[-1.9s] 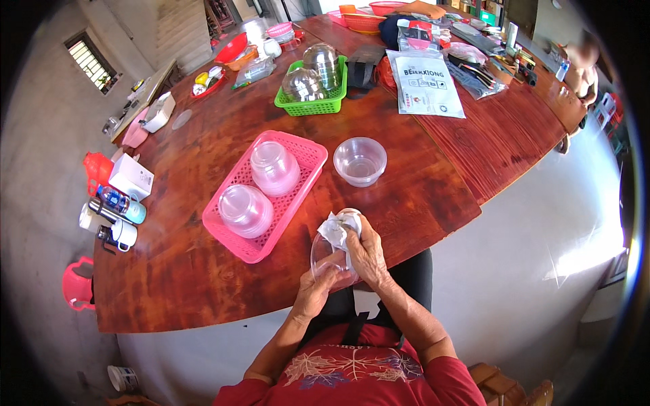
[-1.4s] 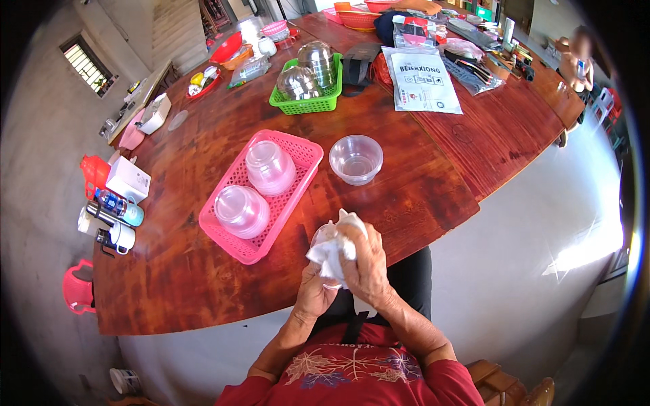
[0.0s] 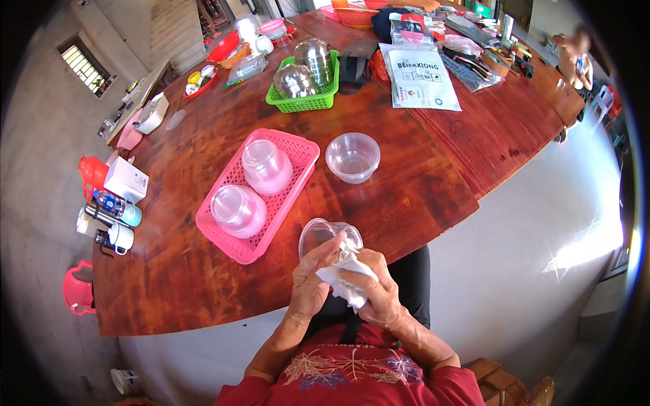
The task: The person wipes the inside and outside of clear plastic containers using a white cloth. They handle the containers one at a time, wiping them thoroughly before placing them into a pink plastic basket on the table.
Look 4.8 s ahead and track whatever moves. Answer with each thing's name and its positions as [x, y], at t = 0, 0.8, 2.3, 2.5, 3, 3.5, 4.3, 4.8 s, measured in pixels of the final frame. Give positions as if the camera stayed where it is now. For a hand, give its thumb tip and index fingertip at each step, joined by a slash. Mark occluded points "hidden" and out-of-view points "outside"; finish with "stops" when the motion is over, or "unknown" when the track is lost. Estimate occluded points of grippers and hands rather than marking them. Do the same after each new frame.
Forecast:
clear plastic container: [329, 247] [345, 270] [355, 266] [361, 265] [344, 255] [358, 277] [351, 266] [351, 283]
white cloth: [346, 276] [342, 257] [349, 266] [374, 231] [349, 250] [367, 243] [357, 232] [357, 233]
left hand: [322, 265]/[330, 240] [359, 296]/[354, 276] [373, 292]/[369, 266] [374, 297]/[374, 269] [363, 288]/[359, 273] [358, 319]/[368, 277] [362, 296]/[360, 284] [354, 317]/[351, 302]
right hand: [346, 289]/[340, 271] [342, 272]/[335, 252] [349, 278]/[336, 252] [368, 238]/[361, 217] [347, 265]/[339, 239] [366, 258]/[353, 233] [355, 243]/[349, 222] [353, 247]/[339, 224]

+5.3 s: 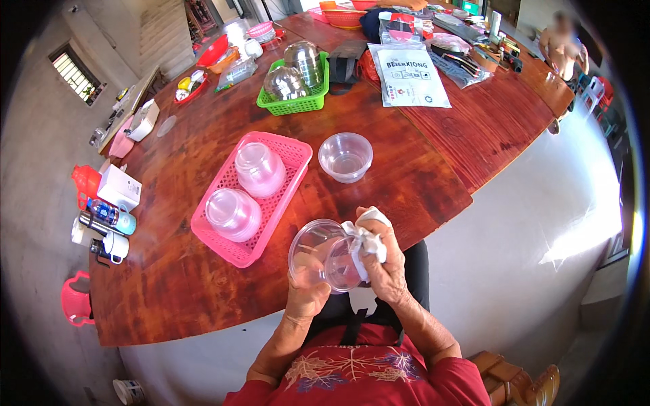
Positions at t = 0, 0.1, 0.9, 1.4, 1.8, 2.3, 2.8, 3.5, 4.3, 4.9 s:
white cloth: [368, 239] [358, 255] [358, 268] [340, 273] [334, 250] [375, 246] [349, 278] [329, 254] [327, 257] [323, 246]
left hand: [330, 286]/[320, 263] [335, 284]/[326, 260] [336, 291]/[325, 248] [329, 289]/[323, 263] [304, 274]/[312, 257] [285, 266]/[306, 238] [302, 258]/[303, 228] [293, 251]/[321, 233] [294, 258]/[319, 237] [281, 259]/[317, 237]
right hand: [360, 253]/[360, 223] [342, 270]/[343, 243] [350, 277]/[351, 250] [333, 291]/[325, 265] [331, 268]/[327, 237] [370, 246]/[362, 230] [332, 295]/[328, 270] [336, 276]/[331, 255] [329, 276]/[329, 265] [318, 272]/[319, 243]

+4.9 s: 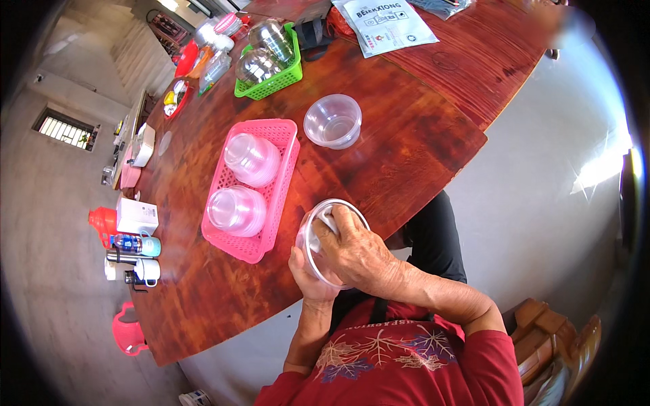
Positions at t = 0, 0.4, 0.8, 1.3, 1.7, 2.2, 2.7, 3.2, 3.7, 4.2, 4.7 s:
clear plastic container: [331, 244] [330, 250] [338, 251] [332, 251] [334, 245] [333, 248] [333, 253] [305, 249] [327, 249] [324, 245] [312, 236]
white cloth: [325, 225] [316, 254] [326, 237] [315, 257] [328, 232] [326, 231] [335, 236] [386, 226] [333, 235] [329, 232] [381, 220]
left hand: [284, 249]/[319, 216] [283, 250]/[325, 216] [287, 245]/[325, 221] [284, 241]/[332, 216] [295, 238]/[324, 215] [283, 243]/[320, 214] [297, 253]/[322, 211] [251, 250]/[294, 212] [290, 251]/[311, 208] [294, 249]/[306, 206] [274, 246]/[294, 201]
right hand: [327, 254]/[320, 223] [336, 284]/[318, 279] [342, 264]/[324, 247] [329, 280]/[312, 268] [342, 259]/[334, 244] [327, 257]/[319, 237] [342, 263]/[336, 244] [383, 226]/[383, 198] [338, 265]/[329, 244] [339, 261]/[324, 245] [384, 223]/[383, 208]

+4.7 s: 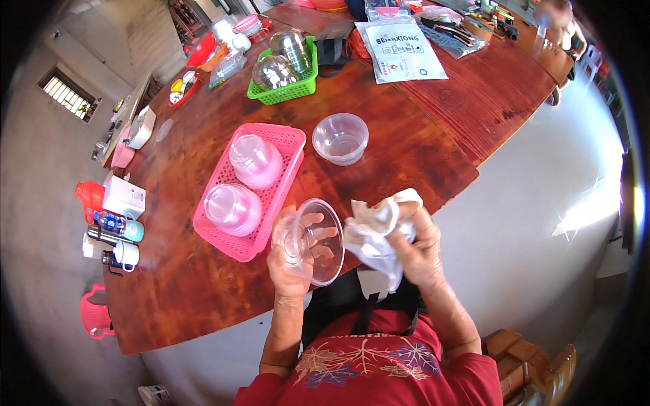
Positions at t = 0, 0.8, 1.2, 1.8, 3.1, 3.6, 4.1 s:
clear plastic container: [310, 242] [333, 252] [327, 247] [333, 253] [335, 245] [343, 240] [334, 239]
white cloth: [378, 233] [334, 267] [337, 259] [337, 234] [341, 251] [349, 258] [349, 260]
left hand: [274, 246]/[295, 207] [300, 244]/[324, 209] [316, 276]/[302, 209] [286, 233]/[329, 219] [321, 244]/[325, 212] [307, 220]/[336, 209] [315, 253]/[315, 211]
right hand: [380, 236]/[381, 222] [332, 289]/[317, 267] [336, 297]/[321, 266] [347, 258]/[326, 246] [335, 264]/[329, 250] [345, 277]/[338, 260] [342, 280]/[334, 264]

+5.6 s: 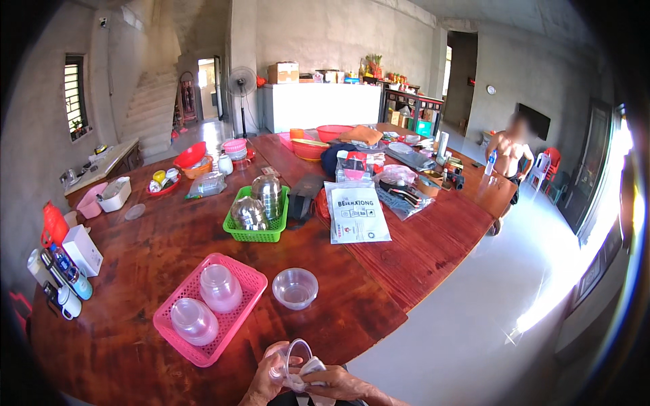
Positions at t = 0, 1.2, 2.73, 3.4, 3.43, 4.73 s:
clear plastic container: [289, 364] [307, 378] [283, 364] [283, 367] [283, 367] [275, 369]
white cloth: [310, 377] [310, 354] [305, 353] [279, 363] [275, 368] [283, 379]
left hand: [275, 353]/[286, 345] [284, 363]/[298, 349] [257, 354]/[276, 343] [258, 360]/[277, 347] [259, 359]/[279, 348] [251, 361]/[266, 344]
right hand: [311, 386]/[304, 376] [295, 371]/[291, 343] [305, 367]/[300, 339] [280, 384]/[279, 376] [278, 386]/[276, 379] [291, 397]/[280, 386]

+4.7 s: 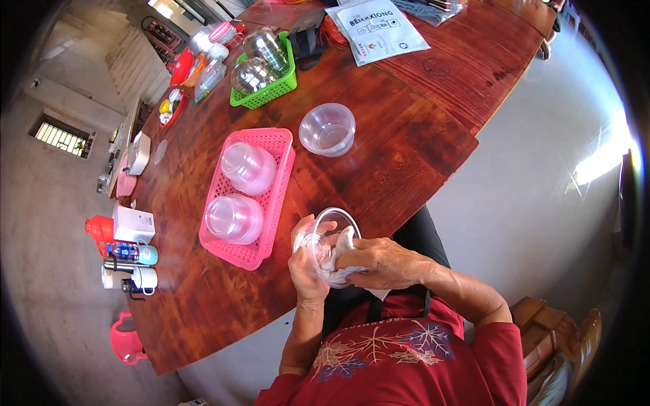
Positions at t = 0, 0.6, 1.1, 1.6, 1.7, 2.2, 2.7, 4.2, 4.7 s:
clear plastic container: [329, 247] [323, 248] [331, 255] [330, 251] [338, 252] [328, 239] [327, 255] [226, 210] [227, 215]
white cloth: [340, 258] [349, 242] [333, 236] [338, 231] [332, 230] [327, 254] [369, 250] [368, 220] [386, 183]
left hand: [295, 247]/[311, 216] [286, 246]/[306, 222] [300, 253]/[321, 223] [289, 246]/[316, 223] [290, 249]/[323, 226] [287, 246]/[317, 223] [281, 254]/[314, 221] [242, 217]/[208, 195] [250, 220]/[204, 194]
right hand: [355, 280]/[339, 268] [358, 259]/[351, 243] [343, 258]/[333, 242] [339, 255]/[330, 236] [331, 258]/[323, 243] [341, 282]/[326, 264] [386, 254]/[372, 240] [373, 238]/[370, 222] [384, 202]/[387, 185]

